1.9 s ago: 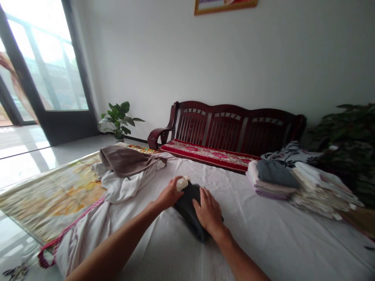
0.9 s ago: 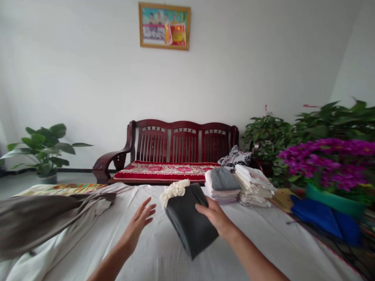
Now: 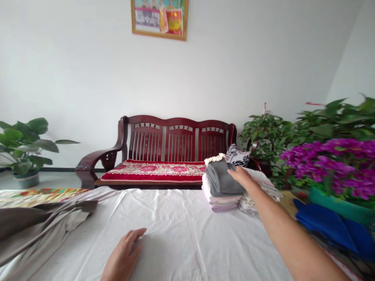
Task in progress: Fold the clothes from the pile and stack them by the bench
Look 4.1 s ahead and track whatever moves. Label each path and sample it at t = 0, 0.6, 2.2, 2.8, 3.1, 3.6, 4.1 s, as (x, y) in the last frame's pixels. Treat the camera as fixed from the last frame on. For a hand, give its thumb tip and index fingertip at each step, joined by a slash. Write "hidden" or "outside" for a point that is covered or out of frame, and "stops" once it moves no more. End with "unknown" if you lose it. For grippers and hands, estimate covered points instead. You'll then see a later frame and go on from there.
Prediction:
brown pants with flower decoration: (25, 225) (25, 225) (17, 221) (10, 216) (70, 227) (138, 238) (135, 240)
left hand: (140, 243)/(146, 232) (140, 247)/(148, 239) (24, 247)/(35, 230) outside unknown
right hand: (227, 170)/(230, 168) (214, 173)/(217, 169) (168, 266)/(166, 248) (168, 265)/(167, 247) (169, 265)/(167, 247) (170, 264)/(165, 252) (179, 256)/(171, 246)

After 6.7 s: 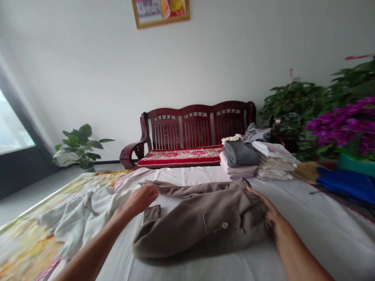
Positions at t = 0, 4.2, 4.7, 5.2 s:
brown pants with flower decoration: (202, 217) (186, 218) (187, 220) (195, 215)
left hand: (157, 194)/(157, 198) (139, 212)/(132, 216) (142, 181)/(142, 178) (144, 178)/(144, 179)
right hand: (243, 190)/(244, 194) (209, 252)/(203, 237) (206, 235)/(202, 235) (209, 179)/(209, 177)

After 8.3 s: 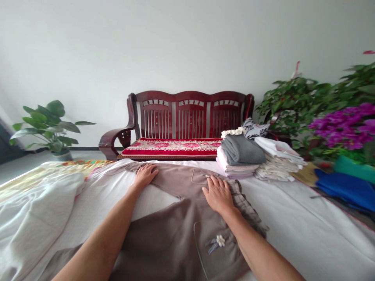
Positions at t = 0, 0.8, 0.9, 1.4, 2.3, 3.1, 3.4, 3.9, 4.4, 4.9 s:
left hand: (157, 170)/(157, 166) (183, 244)/(186, 216) (176, 245)/(180, 216) (157, 250)/(165, 222) (152, 250)/(160, 222) (125, 243)/(131, 217) (112, 238)/(117, 216) (109, 237)/(116, 216) (135, 253)/(144, 226) (136, 269)/(147, 235)
right hand: (204, 187)/(208, 178) (205, 186)/(207, 179) (205, 186)/(207, 179) (206, 186)/(208, 179) (204, 187)/(208, 179) (177, 241)/(178, 216) (177, 239)/(179, 214) (186, 248)/(181, 223) (223, 218)/(220, 200) (227, 219)/(222, 202)

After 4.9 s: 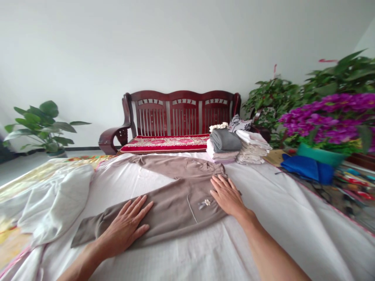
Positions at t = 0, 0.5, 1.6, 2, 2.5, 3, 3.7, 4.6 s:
left hand: (147, 225)/(153, 204) (148, 224)/(154, 203) (146, 223)/(153, 204) (146, 224)/(153, 204) (143, 227)/(149, 204) (155, 207)/(159, 193) (160, 184)/(165, 184) (149, 160)/(149, 161)
right hand: (212, 191)/(209, 180) (213, 190)/(210, 180) (213, 190)/(209, 183) (213, 190)/(210, 183) (214, 190)/(210, 183) (187, 194)/(184, 181) unknown

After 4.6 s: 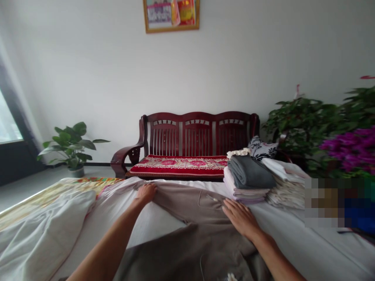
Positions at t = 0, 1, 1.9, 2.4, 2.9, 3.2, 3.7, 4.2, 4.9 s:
brown pants with flower decoration: (193, 236) (192, 240) (186, 267) (186, 272) (188, 278) (186, 280) (194, 239) (194, 246) (194, 246)
left hand: (155, 188)/(156, 188) (145, 184)/(149, 181) (76, 272)/(88, 262) outside outside outside/(99, 267) (122, 229)/(125, 219) (167, 242)/(171, 225) (177, 216)/(178, 212)
right hand: (225, 209)/(221, 203) (236, 209)/(240, 203) (259, 236)/(264, 235) (273, 252)/(274, 247) (276, 235)/(268, 232) (257, 241)/(255, 239) (262, 218)/(261, 209) (214, 243)/(207, 221) (234, 222)/(226, 209)

